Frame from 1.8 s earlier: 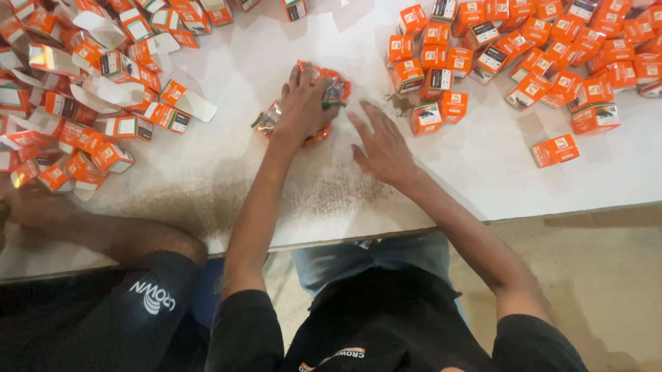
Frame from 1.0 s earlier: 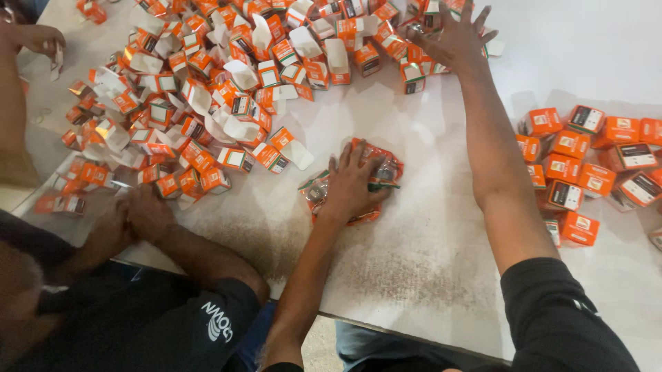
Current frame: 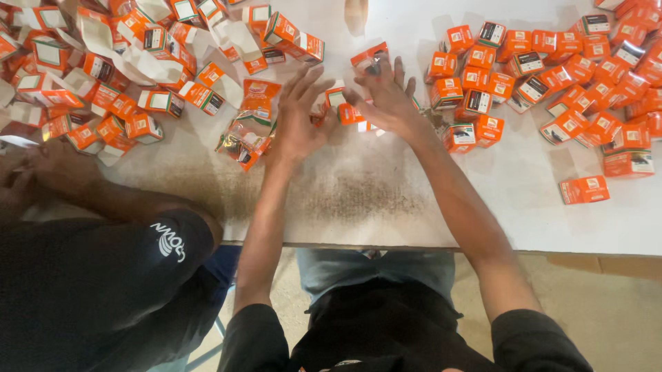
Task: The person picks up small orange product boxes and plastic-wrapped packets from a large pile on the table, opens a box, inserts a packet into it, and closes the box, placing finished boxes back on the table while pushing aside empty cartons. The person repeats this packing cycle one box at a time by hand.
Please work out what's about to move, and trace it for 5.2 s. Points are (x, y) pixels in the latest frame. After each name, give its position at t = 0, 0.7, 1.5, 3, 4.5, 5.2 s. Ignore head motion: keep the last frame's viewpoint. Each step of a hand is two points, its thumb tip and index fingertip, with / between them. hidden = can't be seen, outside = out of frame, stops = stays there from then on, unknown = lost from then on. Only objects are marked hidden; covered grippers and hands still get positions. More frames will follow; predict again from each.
small orange product box: (350, 112) (355, 128) (374, 169) (389, 192) stops
orange and clear plastic packet: (370, 60) (378, 68) (418, 111) (420, 165) (451, 198) (392, 198)
left hand: (328, 109)/(328, 82) (361, 147)/(349, 103) (381, 191)/(370, 160) (381, 210)/(387, 181) (391, 215)/(394, 184) (395, 214)/(400, 179)
right hand: (346, 98)/(357, 73) (363, 143)/(368, 115) (422, 108)/(426, 92) (372, 230)/(383, 184) (451, 204)/(460, 180) (394, 216)/(394, 196)

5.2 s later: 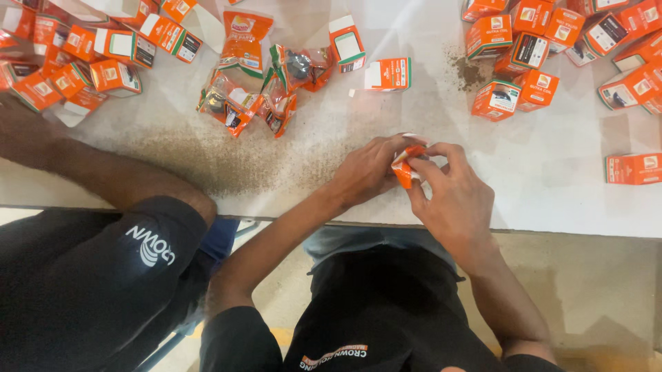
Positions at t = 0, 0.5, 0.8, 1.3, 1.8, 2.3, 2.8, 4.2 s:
orange and clear plastic packet: (408, 165) (413, 153) (418, 163) (418, 158) (411, 165) (410, 160) hidden hidden
left hand: (408, 179)/(418, 140) (412, 180)/(414, 136) (408, 180)/(411, 141) (410, 185)/(407, 120) (414, 187)/(416, 129) (411, 184)/(406, 129) (396, 184)/(400, 157) (388, 184)/(395, 171)
right hand: (408, 184)/(410, 163) (418, 168)/(425, 151) (420, 169)/(439, 172) (428, 168)/(440, 157) (422, 165)/(424, 154) (396, 199)/(415, 158) (400, 193)/(407, 161) (401, 191)/(403, 181)

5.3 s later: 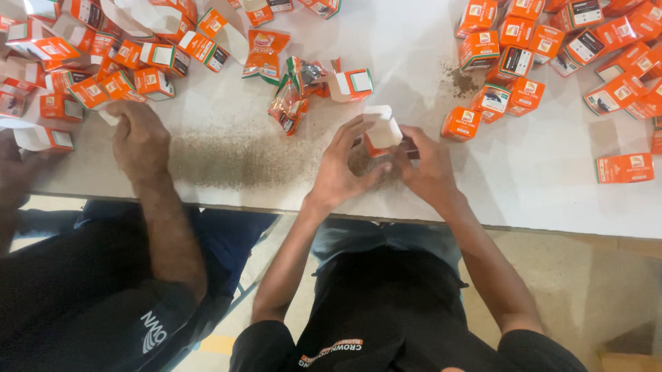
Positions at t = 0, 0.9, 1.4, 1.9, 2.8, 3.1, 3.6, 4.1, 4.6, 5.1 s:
small orange product box: (381, 134) (350, 159) (420, 167) (423, 169) (427, 165) (424, 158) (406, 120) (409, 123) (410, 125) (412, 120)
orange and clear plastic packet: (310, 76) (348, 96) (437, 168) (423, 173) (424, 167) hidden hidden hidden hidden hidden
left hand: (376, 163)/(369, 128) (359, 181)/(345, 142) (419, 193)/(413, 123) (415, 198)/(419, 134) (421, 186)/(407, 155) (406, 184)/(412, 163) (397, 135)/(389, 130) (391, 148)/(390, 137) (396, 147)/(402, 135) (399, 147)/(405, 135)
right hand: (393, 150)/(394, 129) (354, 112)/(345, 85) (429, 179)/(442, 160) (427, 191)/(425, 168) (423, 190)/(448, 159) (415, 190)/(416, 168) (411, 138)/(419, 138) (415, 136)/(410, 127) (414, 142)/(412, 130) (413, 142)/(411, 132)

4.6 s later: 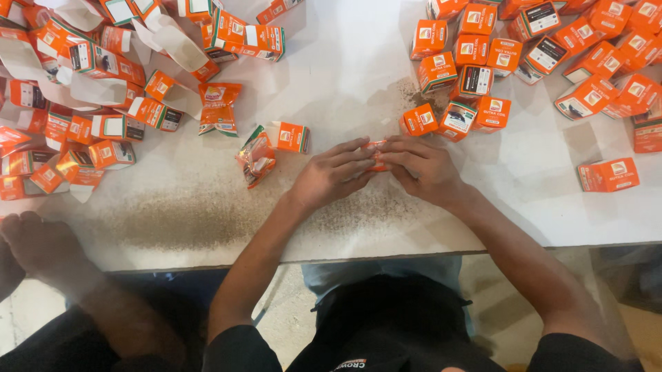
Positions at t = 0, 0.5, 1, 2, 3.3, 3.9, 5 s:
small orange product box: (292, 137) (292, 137) (292, 137) (286, 241) (356, 158) (361, 155) (341, 114)
orange and clear plastic packet: (257, 156) (257, 156) (257, 156) (257, 156) (459, 192) (466, 204) (346, 107)
left hand: (370, 173)/(373, 161) (373, 173)/(375, 162) (366, 184)/(374, 170) (322, 223)/(314, 219) (377, 153)/(370, 113) (376, 155)/(366, 114) (366, 136)/(349, 85)
right hand: (387, 166)/(381, 155) (385, 166)/(381, 159) (391, 171)/(385, 164) (318, 178)/(292, 167) (476, 183)/(463, 176) (450, 194)/(444, 187) (342, 120)/(353, 91)

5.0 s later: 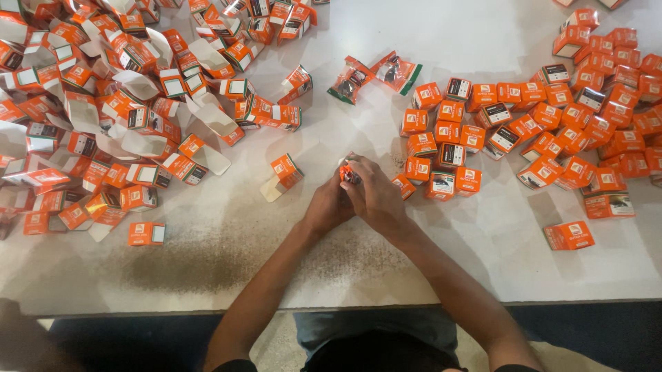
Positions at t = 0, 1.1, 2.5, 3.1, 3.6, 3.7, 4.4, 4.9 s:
small orange product box: (348, 176) (357, 191) (352, 171) (353, 174) (351, 184) (349, 184) (350, 187) (400, 143)
orange and clear plastic packet: (349, 173) (358, 193) hidden hidden hidden hidden hidden hidden
left hand: (362, 200)/(349, 157) (364, 211)/(353, 155) (356, 194)/(352, 172) (350, 191)/(353, 182) (346, 200)/(350, 187) (345, 199)/(350, 184) (349, 203)/(354, 189) (246, 234)/(276, 214)
right hand: (344, 183)/(354, 161) (364, 198)/(358, 190) (361, 194)/(360, 173) (363, 193)/(356, 177) (360, 198)/(357, 183) (358, 193)/(356, 182) (362, 206)/(360, 196) (372, 176)/(368, 163)

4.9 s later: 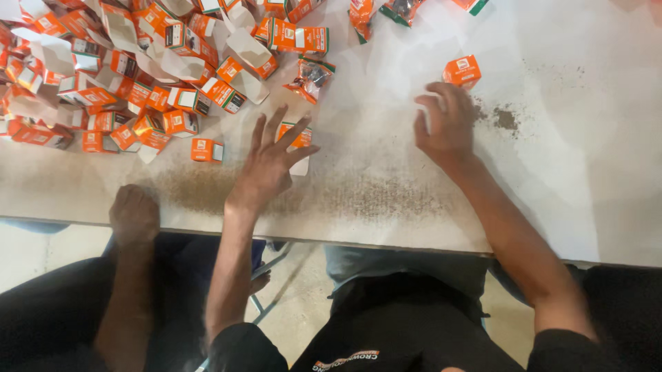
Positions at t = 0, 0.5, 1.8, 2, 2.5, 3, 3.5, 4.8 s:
small orange product box: (295, 137) (307, 169) (421, 169) (433, 162) (431, 168) (428, 160) (409, 122) (404, 127)
orange and clear plastic packet: (310, 80) (341, 81) (436, 169) (428, 166) (428, 170) (423, 160) (407, 129) hidden
left hand: (283, 168)/(314, 150) (313, 177)/(304, 147) (422, 190)/(432, 155) (429, 192)/(436, 154) (436, 192)/(437, 150) (421, 184)/(427, 144) (409, 145)/(405, 115) (401, 141)/(402, 127)
right hand: (422, 114)/(418, 98) (321, 102)/(318, 93) (435, 181)/(440, 162) (415, 201)/(434, 164) (431, 172)/(439, 161) (405, 190)/(427, 161) (413, 156)/(411, 124) (414, 147)/(422, 128)

